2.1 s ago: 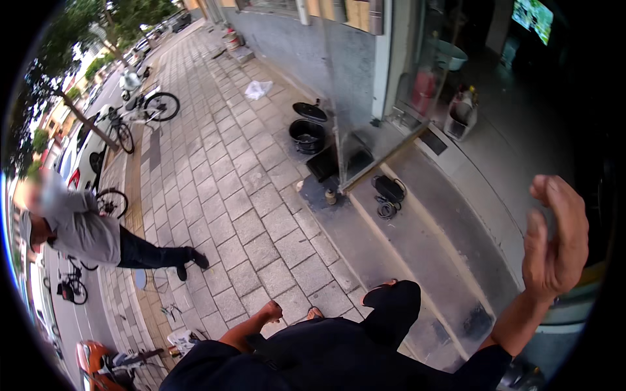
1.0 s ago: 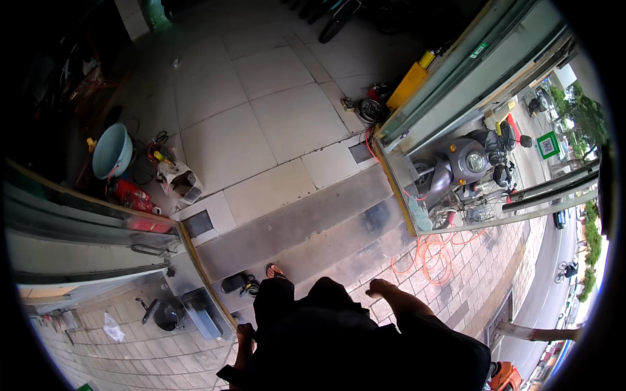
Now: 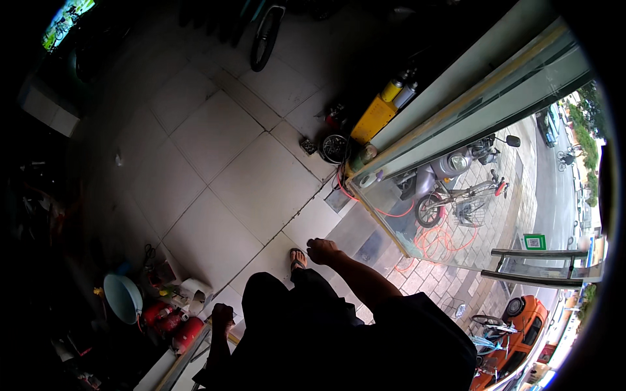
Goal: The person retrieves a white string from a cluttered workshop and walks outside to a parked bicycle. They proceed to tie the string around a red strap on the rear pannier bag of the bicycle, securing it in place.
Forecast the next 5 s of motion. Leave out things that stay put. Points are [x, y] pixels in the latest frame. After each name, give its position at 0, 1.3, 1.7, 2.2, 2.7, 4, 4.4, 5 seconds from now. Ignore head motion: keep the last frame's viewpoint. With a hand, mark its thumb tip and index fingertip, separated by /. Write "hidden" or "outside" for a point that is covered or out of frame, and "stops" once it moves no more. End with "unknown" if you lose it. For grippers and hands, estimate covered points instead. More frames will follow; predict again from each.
left hand: [230, 311]/[229, 313] [173, 145]/[167, 147] [184, 92]/[178, 96] [213, 50]/[208, 51] [206, 64]/[206, 62] [175, 118]/[182, 117] [158, 109]/[166, 111] [130, 151]/[137, 148]
right hand: [310, 252]/[312, 248] [284, 134]/[284, 134] [292, 111]/[295, 117] [258, 121]/[258, 129] [309, 82]/[311, 84] [216, 58]/[218, 58] [163, 61]/[164, 60] [119, 92]/[121, 91]

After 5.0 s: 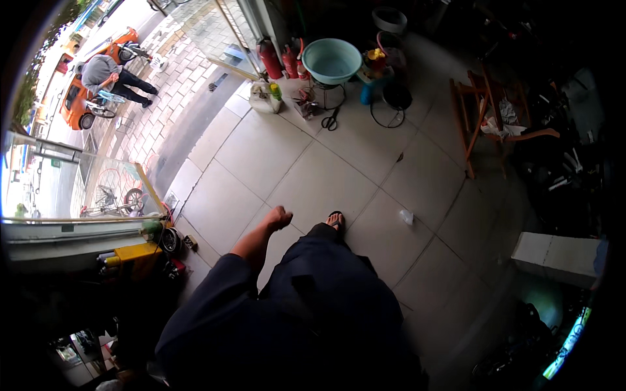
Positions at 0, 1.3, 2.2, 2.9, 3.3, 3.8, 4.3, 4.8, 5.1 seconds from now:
left hand: [288, 215]/[282, 220] [378, 135]/[376, 140] [422, 67]/[420, 71] [417, 19]/[415, 22] [422, 21]/[420, 24] [440, 9]/[438, 11] [437, 2]/[438, 4] outside outside
right hand: [384, 300]/[383, 302] [471, 153]/[470, 159] [485, 93]/[485, 97] [479, 60]/[479, 65] [476, 52]/[476, 56] [482, 31]/[482, 33] [479, 13]/[479, 14] outside outside

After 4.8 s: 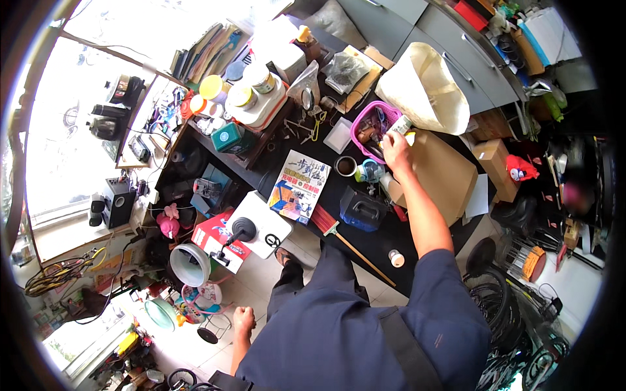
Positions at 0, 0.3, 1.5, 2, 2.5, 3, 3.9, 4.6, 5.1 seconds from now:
white zip tie (string): hidden hidden hidden hidden hidden hidden hidden [317, 193] [185, 361]
left hand: [249, 310]/[251, 316] [255, 323]/[256, 326] [249, 306]/[249, 309] [246, 306]/[245, 312] [246, 310]/[246, 316] [250, 303]/[250, 309] [249, 301]/[250, 306] [241, 303]/[243, 302] [205, 368]/[204, 363]
right hand: [386, 137]/[388, 134] [376, 106]/[375, 102] [446, 103]/[444, 99] [438, 117]/[436, 115] [428, 105]/[429, 103] [423, 109]/[424, 104] [435, 108]/[436, 106] [325, 190]/[322, 191] [180, 359]/[181, 359]

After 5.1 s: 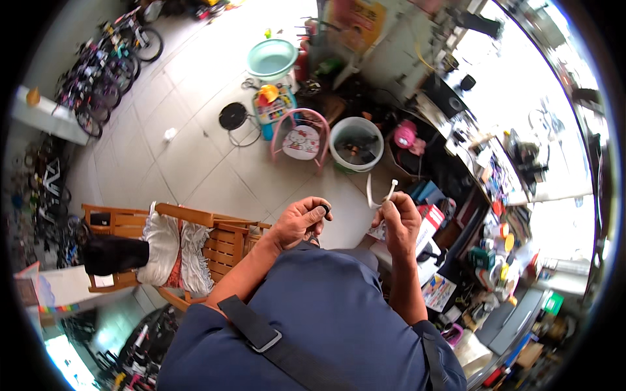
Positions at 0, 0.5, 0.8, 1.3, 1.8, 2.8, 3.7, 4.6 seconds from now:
white zip tie (string): [377, 204] [245, 107] [187, 90] [138, 80] [134, 52] outside outside outside
small black plastic clip: [326, 209] [218, 126] [173, 111] [133, 92] [161, 36] outside outside outside
left hand: [322, 208]/[329, 207] [213, 124]/[226, 118] [169, 113]/[177, 103] [131, 92]/[137, 85] [136, 50]/[143, 49] outside outside outside
right hand: [388, 203]/[385, 202] [258, 82]/[255, 89] [190, 68]/[189, 72] [143, 64]/[140, 66] [144, 42]/[142, 45] outside outside outside

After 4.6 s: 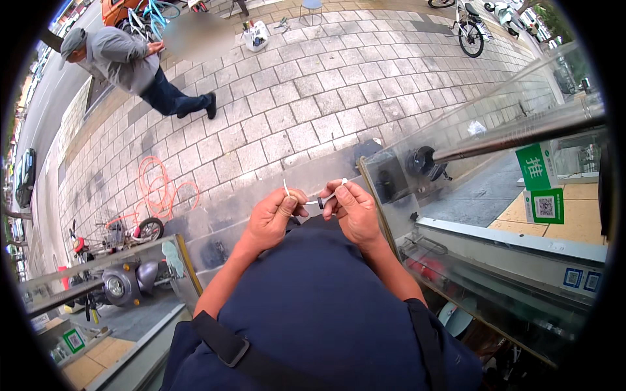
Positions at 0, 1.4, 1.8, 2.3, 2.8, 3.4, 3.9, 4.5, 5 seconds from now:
white zip tie (string): [313, 202] [349, 21] outside outside outside outside outside stops
small black plastic clip: [321, 203] [346, 20] outside outside outside hidden hidden hidden hidden
left hand: [291, 198]/[302, 203] [342, 17]/[343, 17] outside outside outside outside outside outside outside
right hand: [342, 187]/[328, 185] [357, 22]/[354, 22] outside outside outside outside stops

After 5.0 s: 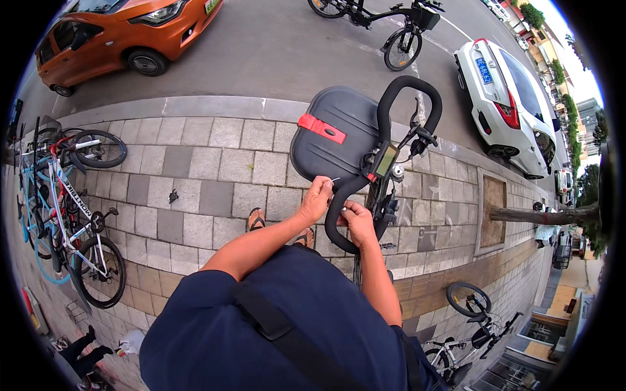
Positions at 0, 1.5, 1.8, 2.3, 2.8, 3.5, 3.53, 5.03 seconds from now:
white zip tie (string): [335, 180] [356, 205] [359, 208] [335, 195] [312, 182] [282, 167] [282, 167] [339, 151]
red latch strap of the bike case: [322, 129] [322, 129] [322, 129] [322, 129] [317, 127] [347, 140] [347, 140] [335, 136]
left hand: [330, 183]/[332, 185] [346, 202]/[343, 204] [352, 202]/[351, 207] [346, 196]/[345, 203] [307, 180]/[310, 192] [276, 168]/[281, 180] [276, 167]/[281, 179] [330, 133]/[333, 142]
right hand: [343, 211]/[338, 204] [359, 211]/[359, 205] [360, 212]/[362, 207] [359, 219]/[356, 214] [311, 119]/[309, 117] [323, 121]/[330, 126] [325, 122]/[332, 127] [343, 145]/[338, 151]

